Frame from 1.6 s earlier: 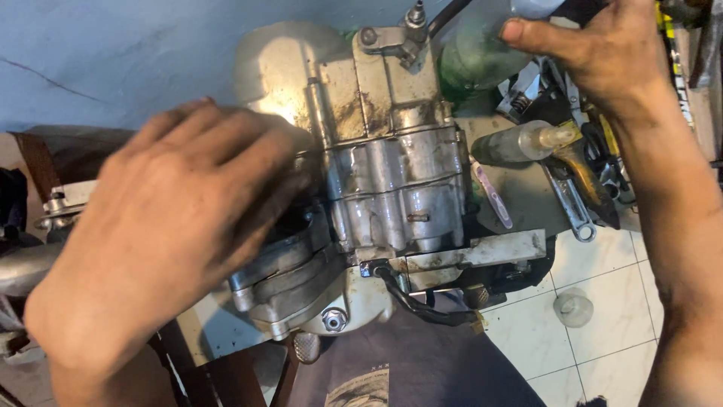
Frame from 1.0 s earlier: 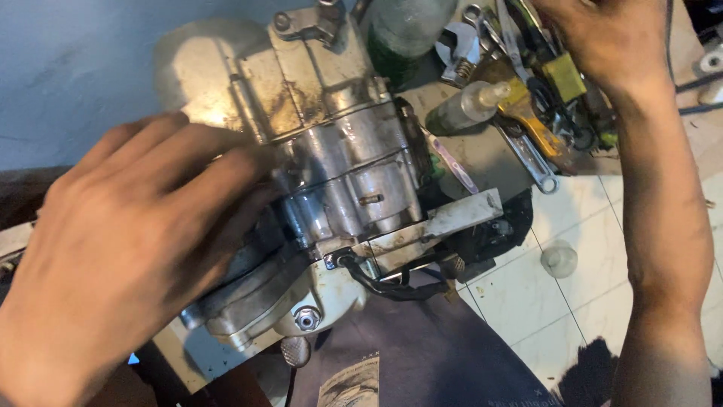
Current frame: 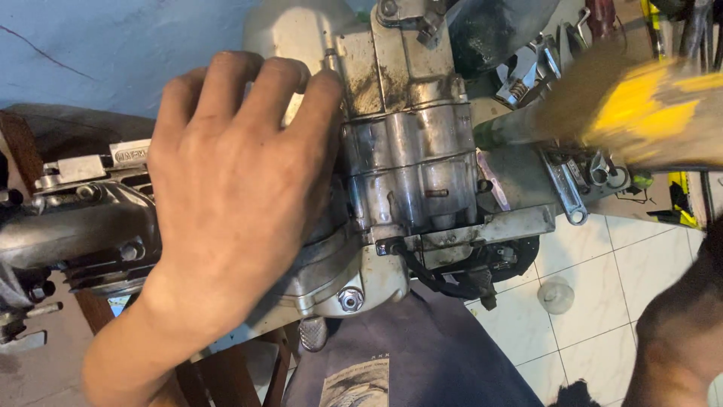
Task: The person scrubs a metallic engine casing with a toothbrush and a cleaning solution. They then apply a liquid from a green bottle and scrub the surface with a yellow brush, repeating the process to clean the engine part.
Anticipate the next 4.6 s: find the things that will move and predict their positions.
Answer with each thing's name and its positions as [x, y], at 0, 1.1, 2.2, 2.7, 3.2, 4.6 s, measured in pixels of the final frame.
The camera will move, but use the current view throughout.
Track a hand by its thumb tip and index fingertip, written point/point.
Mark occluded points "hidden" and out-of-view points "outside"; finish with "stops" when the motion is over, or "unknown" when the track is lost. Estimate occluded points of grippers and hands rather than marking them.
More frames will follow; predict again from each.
yellow paintbrush: [655, 107] [489, 175] [416, 159] hidden hidden [475, 213]
left hand: [314, 126]/[320, 82] [297, 124]/[316, 77] [249, 128]/[260, 60] [122, 192]/[43, 141] [199, 207]/[144, 166] [265, 203]/[248, 152]
right hand: [696, 157]/[631, 146] [563, 118]/[554, 117] [455, 107]/[441, 87] unknown

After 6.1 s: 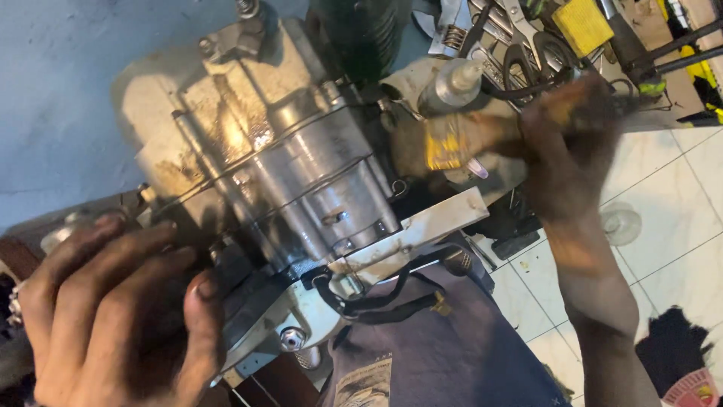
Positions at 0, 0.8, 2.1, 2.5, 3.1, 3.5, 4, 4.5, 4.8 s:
yellow paintbrush: [503, 133] [502, 163] hidden hidden hidden [245, 108] [241, 190] [256, 224] [277, 186]
left hand: [201, 275]/[179, 256] [180, 295]/[170, 287] [165, 330]/[78, 346] [178, 314]/[86, 317] [242, 335]/[217, 340] [302, 334]/[240, 358] [198, 359]/[145, 342] [223, 328]/[218, 284] [169, 337]/[131, 317]
right hand: [540, 131]/[564, 123] [546, 164]/[571, 153] unknown

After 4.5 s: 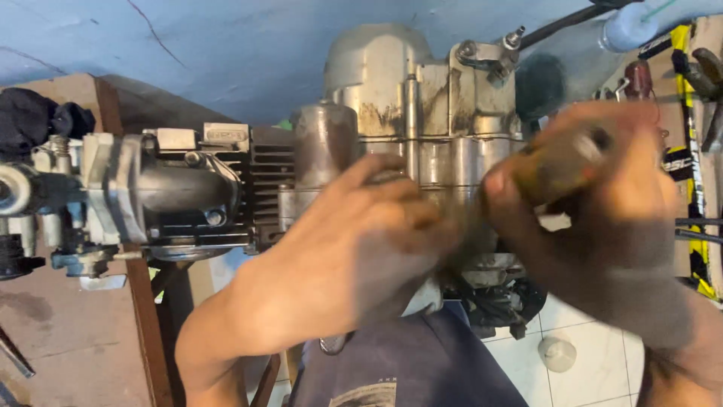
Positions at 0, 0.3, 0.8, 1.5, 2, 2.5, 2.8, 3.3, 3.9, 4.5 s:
yellow paintbrush: [537, 175] [574, 156] [606, 172] [617, 144] [622, 132] [628, 218] [634, 191] [661, 248] [580, 200] [568, 195]
left hand: [405, 247]/[445, 207] [383, 229]/[369, 193] [389, 219]/[460, 158] [407, 217]/[439, 184] [401, 227]/[395, 199] [447, 224]/[446, 180] [404, 232]/[460, 188] [410, 252]/[433, 234] [374, 221]/[383, 202] [384, 212]/[385, 186]
right hand: [503, 169]/[553, 124] [568, 149]/[578, 130] [678, 164]/[647, 169] [661, 154]/[661, 135] [697, 138]/[680, 118] [688, 209]/[691, 200] [652, 215]/[683, 204] [715, 269]/outside [573, 186]/[617, 169] [567, 186]/[591, 168]

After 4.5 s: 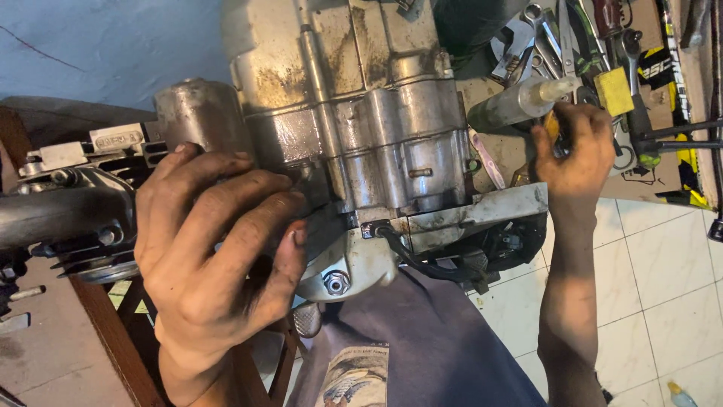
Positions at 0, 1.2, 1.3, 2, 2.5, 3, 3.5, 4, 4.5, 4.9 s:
yellow paintbrush: [542, 141] [526, 176] [526, 176] hidden hidden hidden hidden hidden hidden hidden
small clear spray bottle: [520, 103] [569, 152] [569, 139] [546, 160] [549, 147] [547, 153] [549, 139] [475, 157] [464, 112] [446, 151]
left hand: [300, 219]/[294, 191] [352, 212]/[336, 188] [352, 213]/[334, 189] [325, 243]/[306, 219] [355, 245]/[333, 209] [350, 236]/[333, 204] [346, 235]/[328, 208] [293, 232]/[278, 180] [293, 226]/[289, 180] [294, 223]/[289, 183]
right hand: [541, 132]/[563, 107] [524, 168]/[560, 81] [539, 155]/[559, 84] [514, 178]/[534, 121] [508, 157]/[494, 144] [507, 185]/[490, 158] [519, 154]/[510, 121] [474, 198]/[405, 179] [457, 166]/[402, 115] [451, 199]/[375, 169]

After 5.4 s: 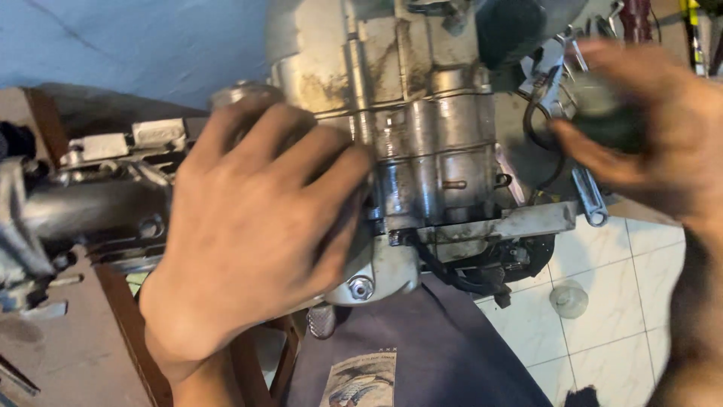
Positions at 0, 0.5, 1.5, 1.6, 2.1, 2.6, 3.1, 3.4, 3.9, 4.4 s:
yellow paintbrush: hidden hidden [536, 165] [507, 143] [532, 57] [549, 84] [585, 124] [597, 108] [590, 153] [597, 146]
small clear spray bottle: [604, 111] [521, 98] hidden hidden hidden hidden hidden hidden hidden [541, 111]
left hand: [349, 202]/[360, 154] [371, 220]/[364, 180] [345, 237]/[358, 188] [355, 222]/[378, 162] [343, 201]/[335, 172] [391, 138]/[380, 104] [356, 202]/[407, 154] [364, 265]/[390, 217] [457, 322]/[431, 247] [376, 328]/[391, 274]
right hand: [562, 126]/[575, 51] [499, 124]/[566, 59] [556, 189]/[556, 146] [485, 185]/[482, 131] [487, 104]/[483, 45] [528, 99]/[545, 64] [611, 130]/[630, 91] [548, 131]/[605, 82] [549, 166]/[572, 137] [584, 163]/[608, 143]

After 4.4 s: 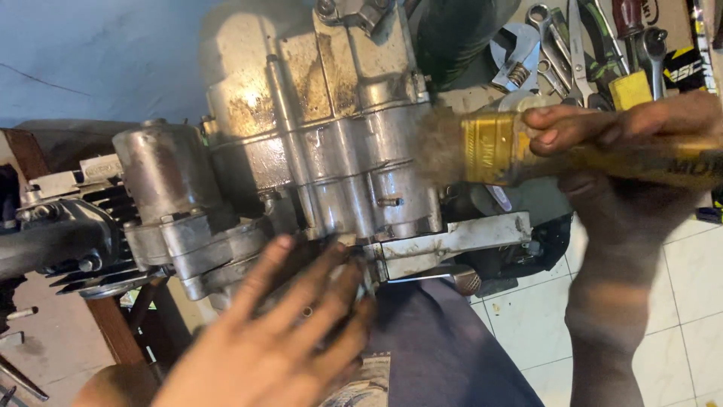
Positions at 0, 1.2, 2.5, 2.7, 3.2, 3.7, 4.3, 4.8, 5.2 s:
yellow paintbrush: [571, 153] [565, 193] [581, 170] [561, 157] [530, 203] [532, 194] [562, 229] [545, 180] [573, 200]
left hand: [337, 348]/[352, 295] [341, 252]/[361, 143] [304, 230]/[357, 156] [321, 260]/[354, 200] [309, 229]/[370, 178] [331, 211]/[394, 156] [375, 219]/[391, 132] [381, 217]/[427, 136] [376, 201]/[442, 138]
right hand: [556, 171]/[582, 149] [557, 208]/[598, 173] [568, 163]/[678, 156] [533, 159]/[621, 137] [520, 204]/[555, 191] [524, 189]/[561, 179] [536, 214]/[576, 191] [551, 174]/[575, 165] [552, 191]/[584, 198]

